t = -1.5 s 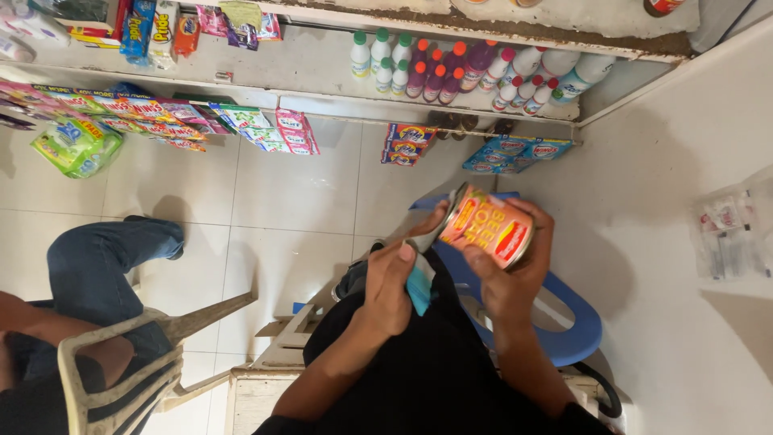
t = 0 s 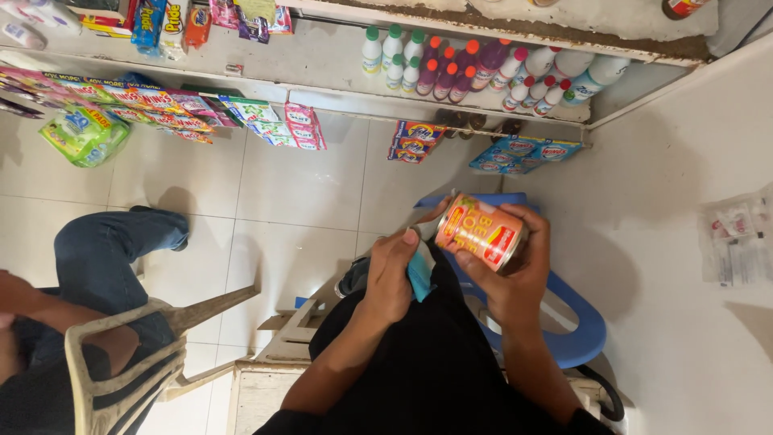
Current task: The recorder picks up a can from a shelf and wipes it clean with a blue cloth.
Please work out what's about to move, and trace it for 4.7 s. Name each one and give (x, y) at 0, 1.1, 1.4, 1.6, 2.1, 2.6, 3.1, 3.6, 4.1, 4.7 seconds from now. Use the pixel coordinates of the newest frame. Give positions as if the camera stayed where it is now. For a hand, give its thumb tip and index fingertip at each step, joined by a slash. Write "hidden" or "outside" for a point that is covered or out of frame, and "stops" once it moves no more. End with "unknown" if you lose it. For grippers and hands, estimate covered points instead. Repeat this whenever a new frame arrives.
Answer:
orange beef loaf can: (482, 232) (479, 225) (457, 222) (453, 221) (460, 217) (433, 242) (435, 234) (439, 226) (428, 243) (416, 227)
blue and grey cloth: (420, 265) (413, 257) (392, 261) (393, 260) (394, 262) (383, 263) (380, 234) (393, 238) (398, 247) (387, 242)
left hand: (414, 233)/(446, 211) (405, 220)/(414, 264) (381, 220)/(397, 263) (380, 228)/(414, 205) (375, 228)/(392, 268) (364, 232)/(411, 198) (356, 187)/(388, 173) (365, 213)/(406, 167) (376, 209)/(430, 182) (366, 203)/(417, 188)
right hand: (454, 258)/(508, 212) (452, 249)/(511, 202) (430, 249)/(483, 199) (424, 249)/(480, 196) (434, 242)/(488, 195) (413, 271)/(447, 195) (415, 267)/(457, 184) (426, 240)/(455, 200) (407, 279)/(453, 203) (392, 257)/(440, 197)

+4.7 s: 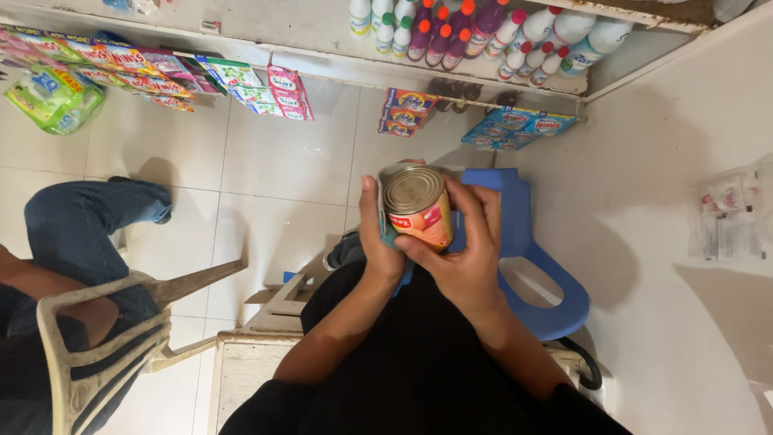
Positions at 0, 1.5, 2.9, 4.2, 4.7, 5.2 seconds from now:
orange beef loaf can: (418, 209) (436, 215) (444, 210) (426, 211) stops
blue and grey cloth: (386, 224) (408, 228) (423, 238) (412, 239) (415, 232) (419, 231)
left hand: (366, 182)/(419, 167) (386, 199)/(429, 168) (446, 225)/(442, 182) (429, 206)/(426, 172) (431, 202)/(421, 151) (428, 204)/(425, 159)
right hand: (392, 239)/(444, 178) (428, 243)/(450, 193) (433, 244)/(467, 190) (441, 243)/(454, 196) stops

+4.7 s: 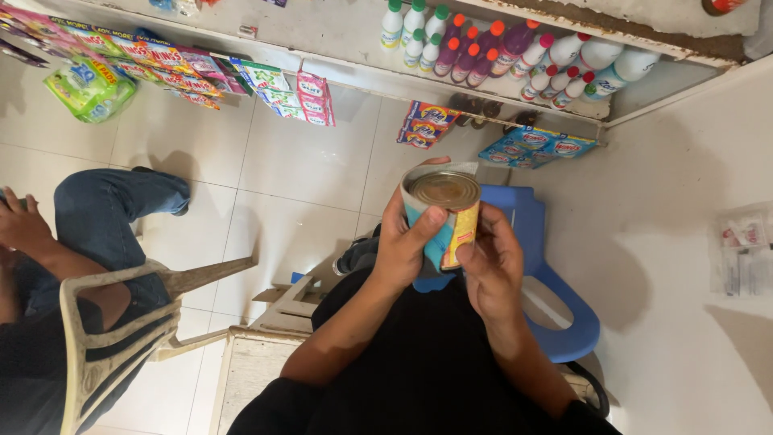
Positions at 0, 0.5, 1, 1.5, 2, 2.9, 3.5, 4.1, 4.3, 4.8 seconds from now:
left hand: (449, 209)/(442, 159) (446, 211)/(445, 168) (440, 203)/(420, 156) (440, 203)/(434, 172) (426, 199)/(441, 179) (425, 187)/(450, 199) (411, 180)/(443, 185) (424, 171)/(459, 193) (429, 173)/(464, 197) (434, 182)/(459, 196)
right hand: (456, 251)/(468, 204) (450, 252)/(468, 204) (435, 250)/(463, 203) (427, 251)/(451, 202) (451, 244)/(458, 200) (444, 261)/(458, 220) (434, 260)/(456, 210) (419, 259)/(453, 205) (425, 260)/(449, 216) (426, 259)/(454, 204)

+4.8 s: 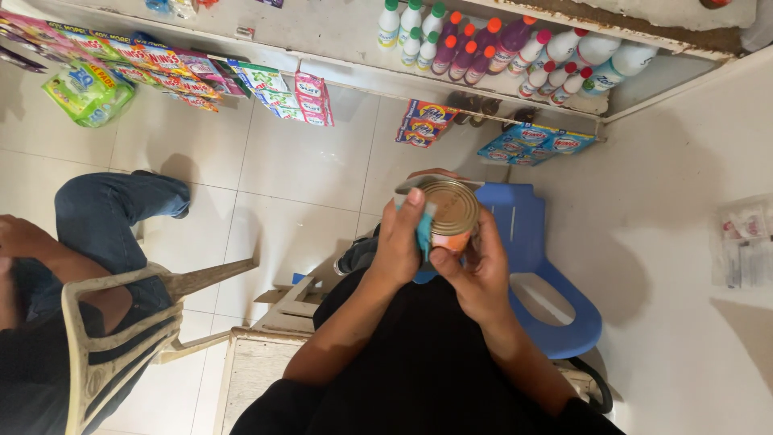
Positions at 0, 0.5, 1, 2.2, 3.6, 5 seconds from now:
left hand: (433, 176)/(458, 190) (429, 198)/(447, 162) (430, 207)/(443, 164) (395, 194)/(434, 154) (403, 196)/(427, 155) (414, 195)/(437, 161)
right hand: (426, 255)/(453, 200) (449, 243)/(467, 202) (448, 251)/(463, 204) (428, 252)/(462, 191) (427, 253)/(458, 195) (419, 253)/(462, 194)

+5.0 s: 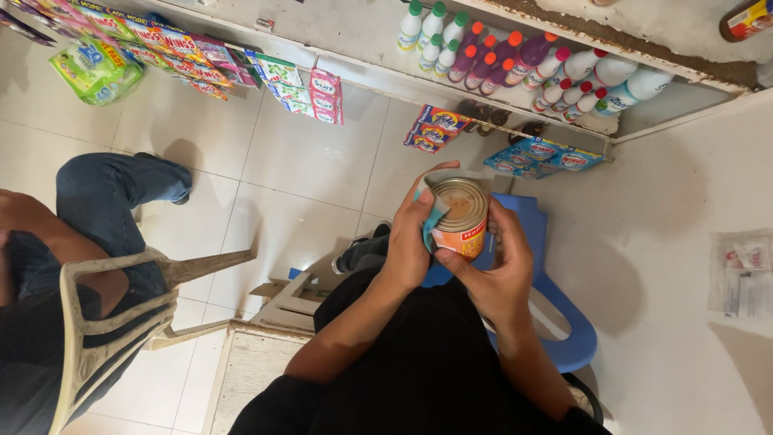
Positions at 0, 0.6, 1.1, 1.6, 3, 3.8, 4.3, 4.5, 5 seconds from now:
orange beef loaf can: (458, 217) (488, 231) (496, 222) (511, 214) (507, 223) (539, 220) (532, 217) (512, 223) (500, 227)
blue and grey cloth: (432, 214) (438, 222) (435, 223) (438, 225) (440, 224) (454, 230) (445, 214) (431, 218) (446, 234)
left hand: (432, 194)/(457, 161) (433, 191)/(450, 197) (422, 191)/(442, 211) (429, 203)/(451, 210) (428, 199)/(444, 213) (440, 214)/(457, 224) (434, 209)/(442, 206) (425, 226)/(423, 205) (450, 224)/(482, 191)
right hand: (432, 253)/(479, 197) (446, 245)/(524, 212) (459, 236)/(548, 215) (476, 224)/(560, 211) (468, 241)/(556, 215) (500, 227)/(595, 211) (494, 219)/(585, 204) (468, 235)/(562, 207) (452, 249)/(522, 198)

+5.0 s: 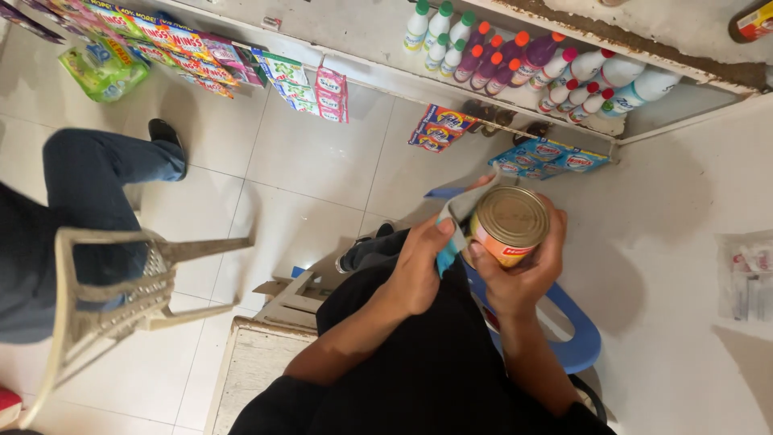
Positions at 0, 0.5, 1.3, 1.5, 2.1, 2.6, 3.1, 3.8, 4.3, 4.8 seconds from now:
orange beef loaf can: (508, 226) (507, 207) (474, 206) (487, 203) (492, 208) (492, 221) (493, 226) (497, 230) stops
blue and grey cloth: (454, 232) (458, 224) (431, 216) (437, 216) (440, 222) (462, 209) (461, 218) (468, 213) (467, 214) (458, 228)
left hand: (459, 222)/(491, 189) (458, 205)/(476, 232) (427, 200)/(455, 176) (450, 181)/(476, 194) (446, 206)/(469, 178) (445, 211)/(474, 181) (456, 215)/(485, 189) (461, 215)/(493, 192) (459, 217)/(493, 195) (458, 221)/(493, 199)
right hand: (460, 247)/(531, 198) (472, 220)/(536, 181) (453, 236)/(508, 188) (453, 229)/(523, 185) (450, 230)/(528, 187) (455, 232)/(511, 188) (456, 239)/(499, 194) (453, 244)/(505, 196) (457, 243)/(516, 193) (457, 242)/(514, 192)

